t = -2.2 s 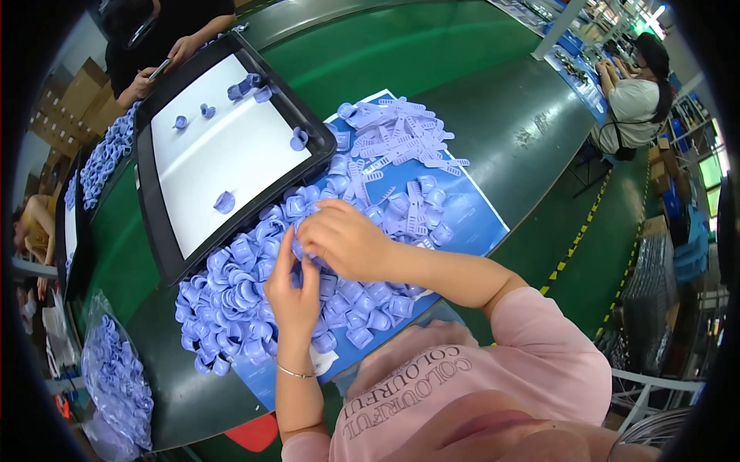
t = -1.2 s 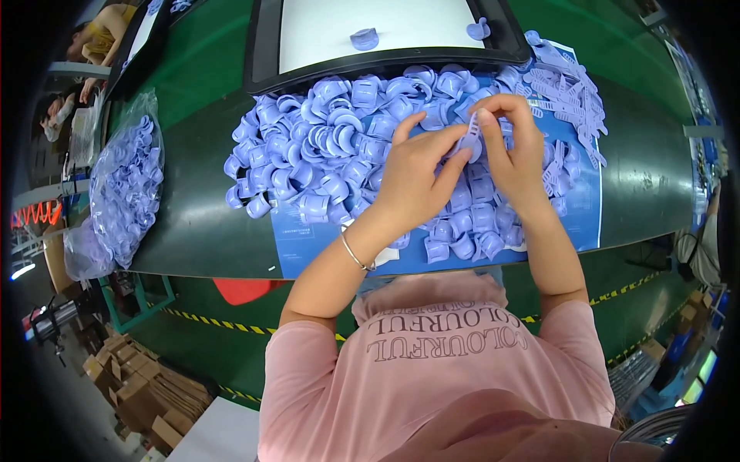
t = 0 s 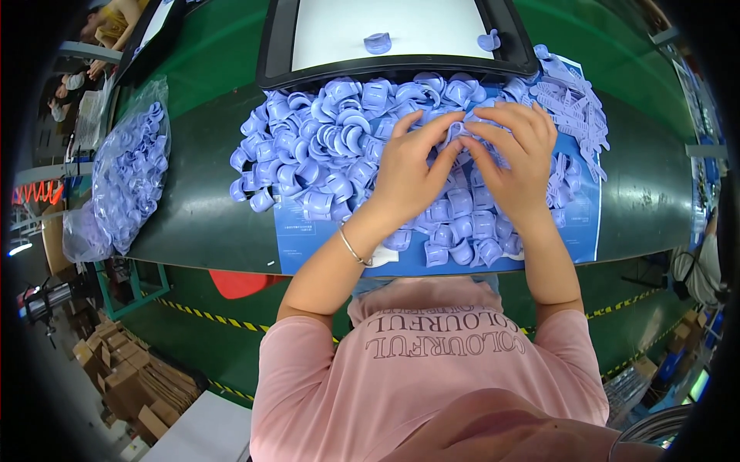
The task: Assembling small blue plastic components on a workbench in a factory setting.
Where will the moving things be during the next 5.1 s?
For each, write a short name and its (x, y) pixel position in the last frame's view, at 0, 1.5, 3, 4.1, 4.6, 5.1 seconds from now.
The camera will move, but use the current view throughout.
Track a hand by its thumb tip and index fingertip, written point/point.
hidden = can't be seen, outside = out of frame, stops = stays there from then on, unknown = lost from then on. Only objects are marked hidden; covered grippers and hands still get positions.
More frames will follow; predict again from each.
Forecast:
curved blue plastic shell: (456, 133) (454, 132) (471, 132) (470, 154) (469, 143) (451, 135)
blue slotted plastic strap: (458, 126) (457, 125) (484, 124) (467, 140) (470, 142) (455, 136)
left hand: (457, 145)/(462, 116) (456, 143)/(459, 114) (460, 156)/(477, 146) (464, 153)/(459, 94) (462, 157)/(458, 95) (451, 148)/(446, 92)
right hand: (472, 139)/(473, 125) (475, 137)/(471, 122) (496, 130)/(483, 127) (471, 144)/(476, 139) (474, 132)/(481, 131) (472, 139)/(473, 134)

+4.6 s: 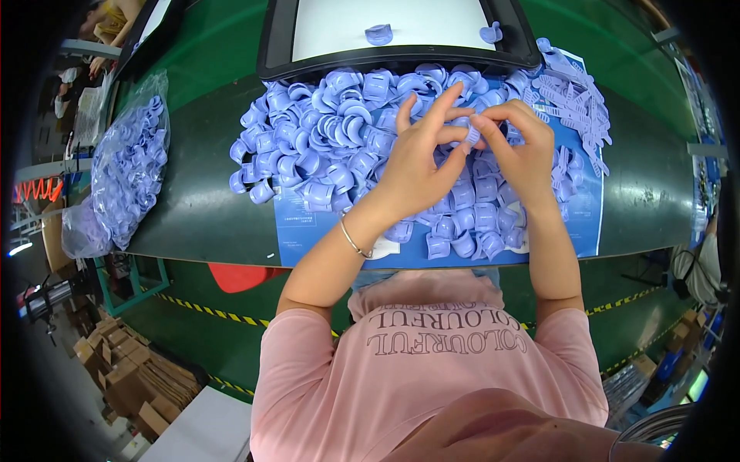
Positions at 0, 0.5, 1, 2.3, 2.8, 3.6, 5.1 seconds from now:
curved blue plastic shell: (472, 134) (453, 126) (464, 136) (442, 128) (429, 113) (436, 110) (456, 121)
blue slotted plastic strap: (473, 133) (458, 127) (470, 135) (482, 140) (468, 123) (483, 115) (464, 130)
left hand: (464, 148)/(461, 86) (454, 139)/(448, 82) (478, 155)/(462, 89) (446, 141)/(440, 127) (442, 121)/(436, 104) (444, 114)/(436, 89) (457, 130)/(452, 114)
right hand: (476, 123)/(483, 122) (475, 130)/(476, 125) (476, 141)/(475, 136) (486, 144)/(488, 139) (476, 138)/(477, 119) (487, 116)/(491, 115) (475, 128)/(469, 144)

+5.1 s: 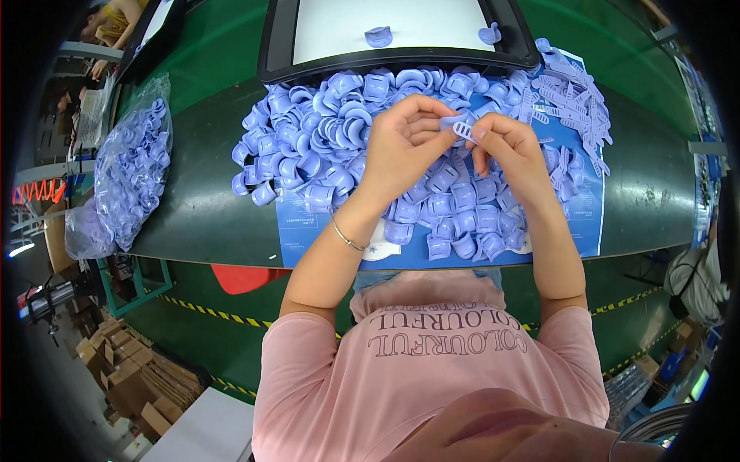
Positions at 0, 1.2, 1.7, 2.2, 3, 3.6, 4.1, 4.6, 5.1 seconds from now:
curved blue plastic shell: (456, 122) (461, 121) (462, 124) (463, 122) (478, 140) (461, 127) stops
blue slotted plastic strap: (464, 131) (463, 128) (462, 131) (470, 130) (490, 113) (467, 108) (464, 112) (458, 118) (459, 119)
left hand: (456, 131)/(451, 115) (454, 125)/(454, 119) (457, 132)/(451, 125) (475, 144)/(466, 109) (472, 157)/(483, 111) (459, 135)/(456, 114) (457, 139)/(459, 114) (447, 135)/(453, 105) (452, 134)/(455, 109)
right hand: (474, 129)/(468, 145) (471, 127)/(465, 138) (466, 129)/(460, 115) (467, 140)/(467, 128) (494, 115)/(494, 106) (487, 122)/(494, 109) (475, 129)/(477, 120) (465, 138)/(470, 133) (468, 136)/(470, 128)

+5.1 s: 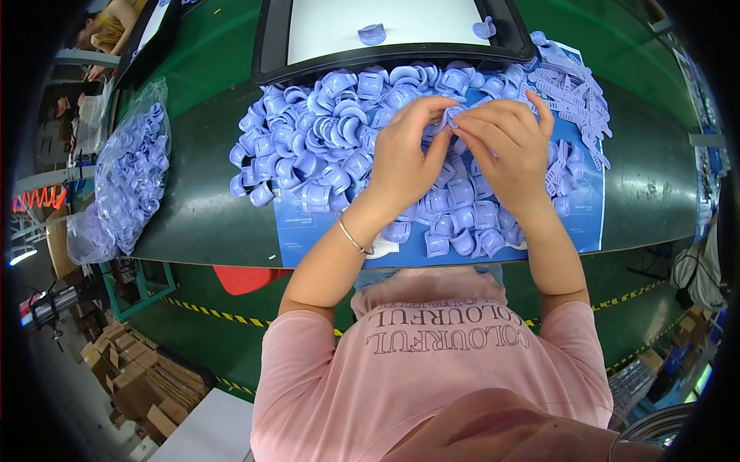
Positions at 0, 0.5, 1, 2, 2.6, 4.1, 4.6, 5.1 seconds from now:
curved blue plastic shell: (452, 119) (456, 122) (469, 141) (465, 136) (463, 127) (454, 135) (421, 12) (421, 12)
blue slotted plastic strap: (454, 114) (458, 114) (480, 116) (462, 120) (469, 130) (459, 127) (423, 9) hidden
left hand: (447, 130)/(450, 105) (459, 129)/(456, 101) (466, 149)/(474, 132) (456, 140)/(443, 110) (458, 146)/(459, 100) (448, 124)/(417, 67) (435, 136)/(436, 110) (439, 133)/(436, 119)
right hand: (464, 131)/(464, 123) (471, 125)/(470, 107) (486, 115)/(484, 104) (477, 123)/(478, 119) (478, 116)/(479, 107) (468, 136)/(468, 134) (495, 115)/(486, 101) (473, 144)/(468, 128)

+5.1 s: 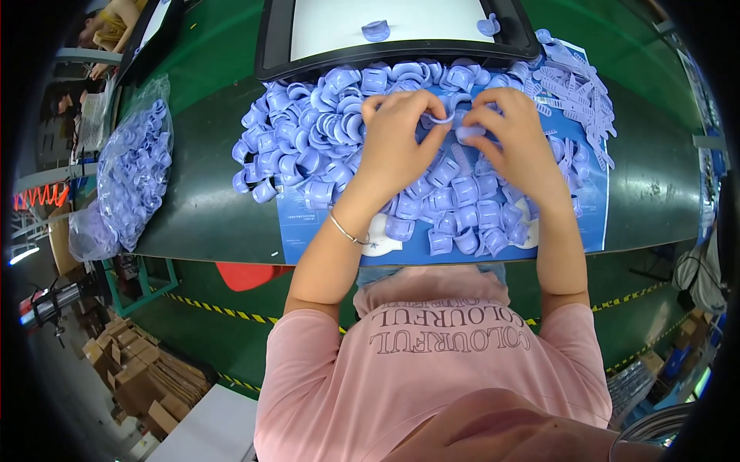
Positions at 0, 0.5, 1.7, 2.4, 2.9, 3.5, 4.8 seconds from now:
curved blue plastic shell: (439, 118) (444, 113) (449, 111) (461, 115) (455, 110) (459, 133) (467, 127)
blue slotted plastic strap: (469, 133) (471, 105) (458, 120) (469, 111) (461, 121) (463, 132) (478, 110)
left hand: (443, 130)/(440, 116) (443, 118)/(444, 98) (450, 126)/(446, 105) (460, 127)/(451, 111) (456, 122)/(444, 99) (460, 130)/(448, 106) (454, 136)/(468, 107)
right hand: (478, 142)/(473, 125) (483, 117)/(469, 101) (469, 122)/(460, 139) (478, 112)/(469, 131) (463, 127)/(461, 126) (455, 149)/(457, 135) (476, 118)/(479, 109)

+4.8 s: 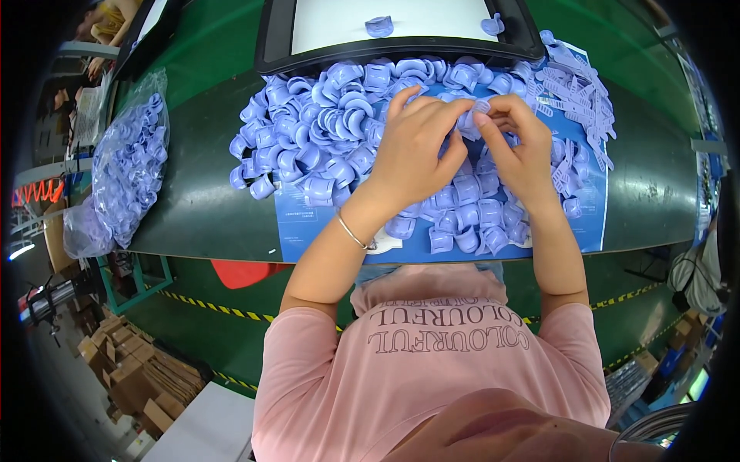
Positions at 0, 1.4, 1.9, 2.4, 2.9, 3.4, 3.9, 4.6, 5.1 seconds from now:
curved blue plastic shell: (469, 125) (456, 112) (457, 113) (461, 116) (482, 135) (464, 127) (474, 135) (467, 125) (459, 115)
blue slotted plastic strap: (481, 109) (459, 105) (460, 106) (464, 108) (490, 105) (466, 116) (470, 121) (475, 131) (465, 112)
left hand: (457, 134)/(471, 105) (454, 123)/(458, 96) (452, 121)/(462, 96) (465, 123)/(466, 92) (475, 137)/(486, 124) (459, 119)/(457, 93) (467, 132)/(477, 121) (463, 145)/(455, 81) (463, 129)/(433, 62)

